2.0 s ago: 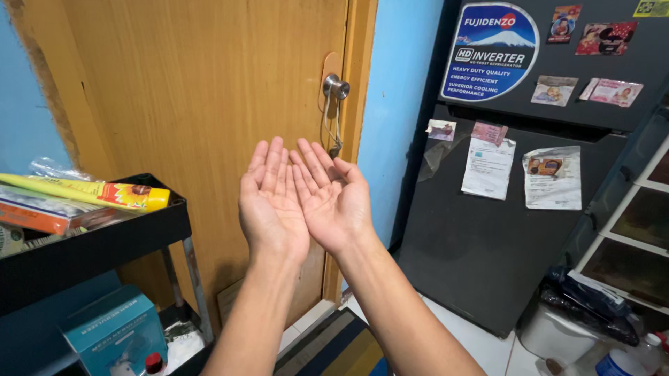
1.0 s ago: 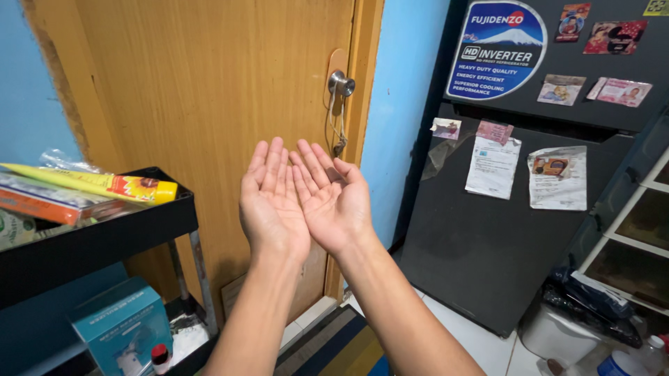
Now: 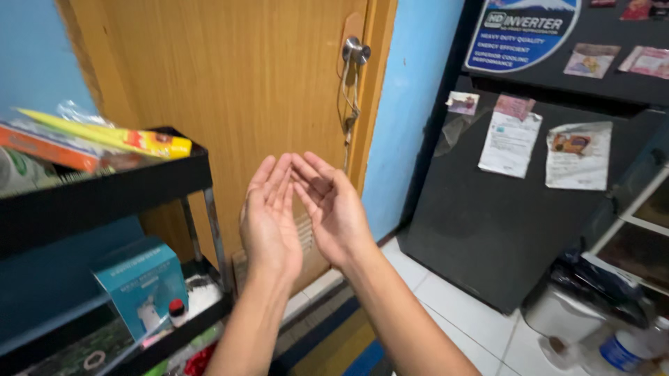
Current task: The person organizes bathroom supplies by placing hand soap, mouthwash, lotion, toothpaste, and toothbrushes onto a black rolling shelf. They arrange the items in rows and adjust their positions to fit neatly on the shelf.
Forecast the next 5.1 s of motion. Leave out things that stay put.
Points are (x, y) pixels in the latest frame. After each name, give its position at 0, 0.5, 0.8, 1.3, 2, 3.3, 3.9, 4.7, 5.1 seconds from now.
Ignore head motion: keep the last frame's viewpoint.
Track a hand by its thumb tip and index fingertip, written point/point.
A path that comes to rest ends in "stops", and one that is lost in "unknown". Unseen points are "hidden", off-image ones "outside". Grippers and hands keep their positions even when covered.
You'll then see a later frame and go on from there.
amber hand soap pump bottle: hidden outside outside outside outside outside outside (111, 285) (107, 284)
left hand: (256, 183)/(273, 157) (278, 306)/(285, 287) outside outside outside outside outside (118, 324)/(73, 276) (115, 323)/(65, 278)
right hand: (330, 169)/(305, 154) (301, 322)/(304, 292) outside outside outside outside outside (147, 305)/(168, 295) (152, 304)/(168, 291)

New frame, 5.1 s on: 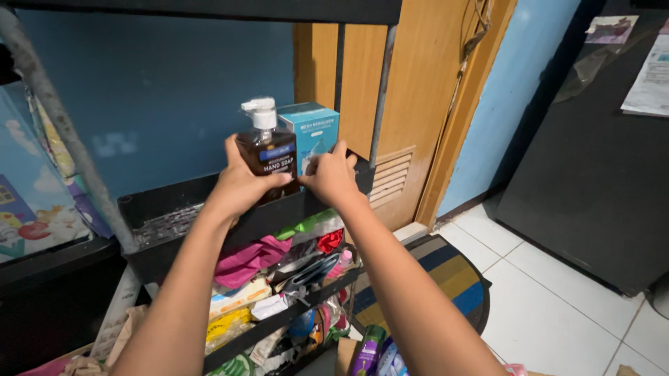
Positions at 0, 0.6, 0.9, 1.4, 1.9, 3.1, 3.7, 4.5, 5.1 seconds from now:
amber hand soap pump bottle: (269, 157) (241, 162) (267, 156) (267, 156) (272, 154) stops
small white packet: hidden hidden hidden hidden hidden hidden (343, 160) (352, 161) (359, 162)
left hand: (286, 180)/(245, 139) (261, 176)/(229, 147) (278, 181)/(245, 141) (278, 174)/(243, 137) (275, 181)/(236, 129) (296, 187)/(241, 157) (294, 187)/(242, 164) (335, 171)/(335, 163) (342, 174)/(352, 171)
right hand: (301, 183)/(312, 175) (293, 178)/(334, 153) (299, 172)/(330, 145) (306, 181)/(332, 158) (337, 171)/(340, 176) (340, 170)/(349, 163) (349, 162)/(345, 154) (348, 160)/(348, 151) (395, 210)/(402, 180)

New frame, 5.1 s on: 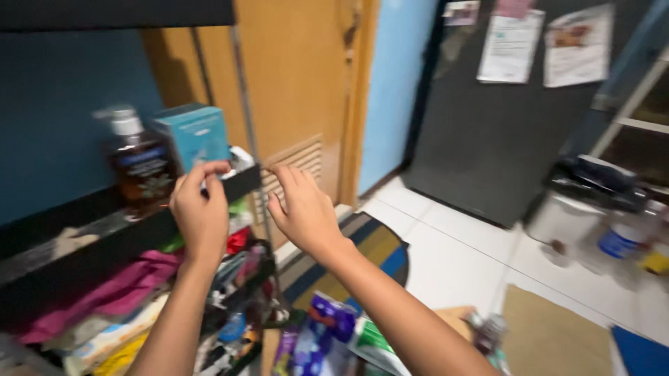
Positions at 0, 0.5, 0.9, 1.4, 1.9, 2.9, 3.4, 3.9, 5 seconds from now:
purple Listerine mouthwash bottle: (488, 336) (488, 336) (474, 337) (481, 343) (481, 324) (170, 159) (168, 158) (140, 163) (151, 165)
left hand: (211, 172)/(223, 168) (433, 283)/(442, 274) (466, 345)/(461, 320) (477, 349)/(467, 327) (484, 322)/(467, 304) (195, 179)/(174, 161) (186, 183)/(169, 165) (159, 187)/(132, 173) (161, 198)/(128, 184)
right hand: (272, 198)/(272, 169) (473, 308)/(463, 275) (475, 323)/(471, 316) (479, 330)/(477, 310) (493, 302)/(482, 279) (224, 207)/(213, 163) (222, 206)/(210, 176) (210, 207)/(210, 190) (192, 195)/(188, 195)

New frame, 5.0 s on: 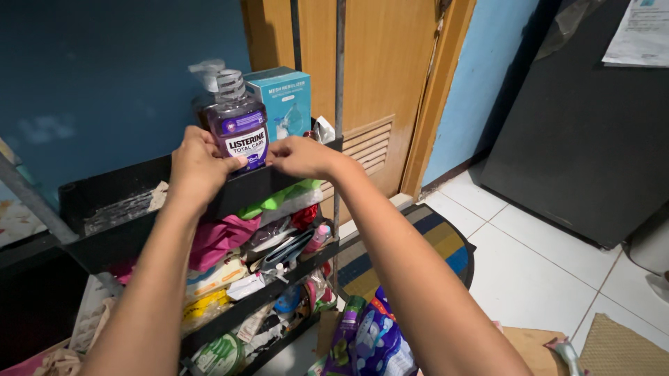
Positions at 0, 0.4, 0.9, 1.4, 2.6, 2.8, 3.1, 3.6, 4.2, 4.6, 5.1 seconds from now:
white bottle with pink cap: outside outside outside outside (547, 355) (548, 350) (540, 345) (518, 290) (305, 109) (287, 66) (293, 64)
pair of packaged pink and teal toothbrushes: (567, 357) (567, 357) (567, 357) (567, 357) (567, 357) outside outside (525, 351) stops
left hand: (244, 161)/(216, 144) (241, 161)/(224, 148) (317, 210)/(311, 186) (538, 359)/(556, 349) (568, 371)/(542, 338) (567, 364)/(539, 331) (559, 353)/(531, 319) (539, 287)/(506, 256) (315, 105)/(293, 76) (294, 57)/(271, 18) (303, 48)/(276, 21)
right hand: (272, 162)/(267, 162) (290, 178)/(279, 152) (441, 254)/(422, 220) outside (593, 353)/(603, 370) outside outside/(547, 362) (531, 261)/(522, 257) (340, 127)/(330, 110) (309, 131)/(307, 133) (309, 140)/(299, 126)

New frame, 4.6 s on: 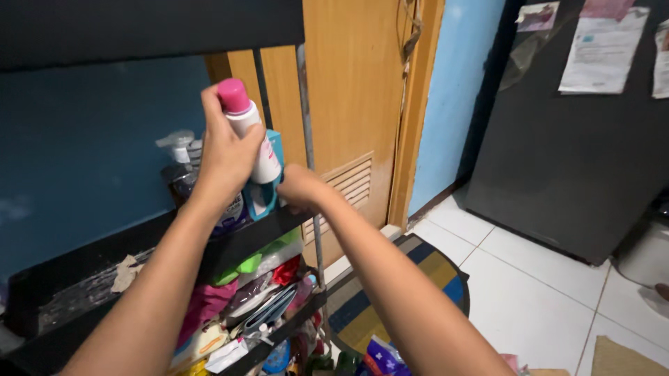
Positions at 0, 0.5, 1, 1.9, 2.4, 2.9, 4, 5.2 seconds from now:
white bottle with pink cap: (251, 133) (258, 130) (270, 133) (283, 150) (295, 164) (292, 165) (287, 156) (281, 159)
left hand: (258, 123)/(233, 89) (268, 113)/(239, 90) (281, 117)/(261, 91) (288, 144)/(275, 111) (296, 162)/(298, 120) (296, 161)/(288, 126) (258, 183)/(241, 127) (279, 178)/(272, 192)
right hand: (282, 186)/(281, 187) (283, 195)/(272, 181) (274, 202)/(287, 183) (266, 203)/(275, 182) (266, 208)/(278, 196) (273, 205)/(281, 201) (271, 196)/(297, 159) (280, 175)/(299, 134)

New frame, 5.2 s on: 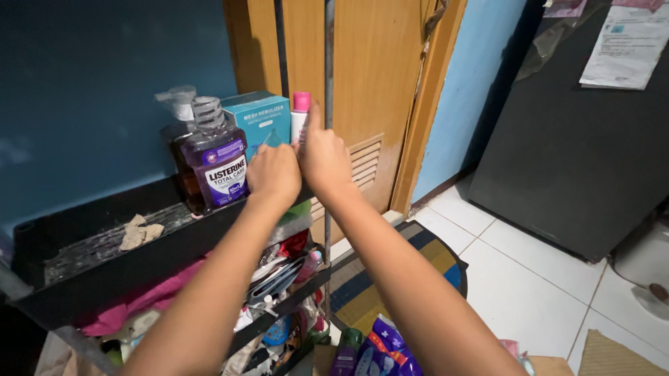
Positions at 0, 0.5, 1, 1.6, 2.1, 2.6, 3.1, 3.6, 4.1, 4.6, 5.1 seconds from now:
small brown bottle with red cap: hidden hidden hidden hidden hidden hidden (242, 201) hidden hidden hidden (286, 174)
left hand: (296, 146)/(287, 160) (296, 175)/(296, 179) (297, 176)/(293, 181) (291, 169)/(298, 162) (265, 187)/(262, 188) (258, 175)/(259, 177) (236, 199)/(240, 195) (272, 177)/(270, 180) (287, 171)/(286, 169) (293, 175)/(289, 178) (291, 175)/(274, 173)
right hand: (298, 143)/(319, 101) (297, 149)/(322, 111) (295, 149)/(316, 116) (287, 149)/(311, 119) (284, 161)/(290, 154) (310, 168)/(304, 165) (276, 179)/(283, 183) (282, 183)/(281, 181) (296, 199)/(295, 171) (302, 199)/(302, 178) (306, 202)/(303, 178)

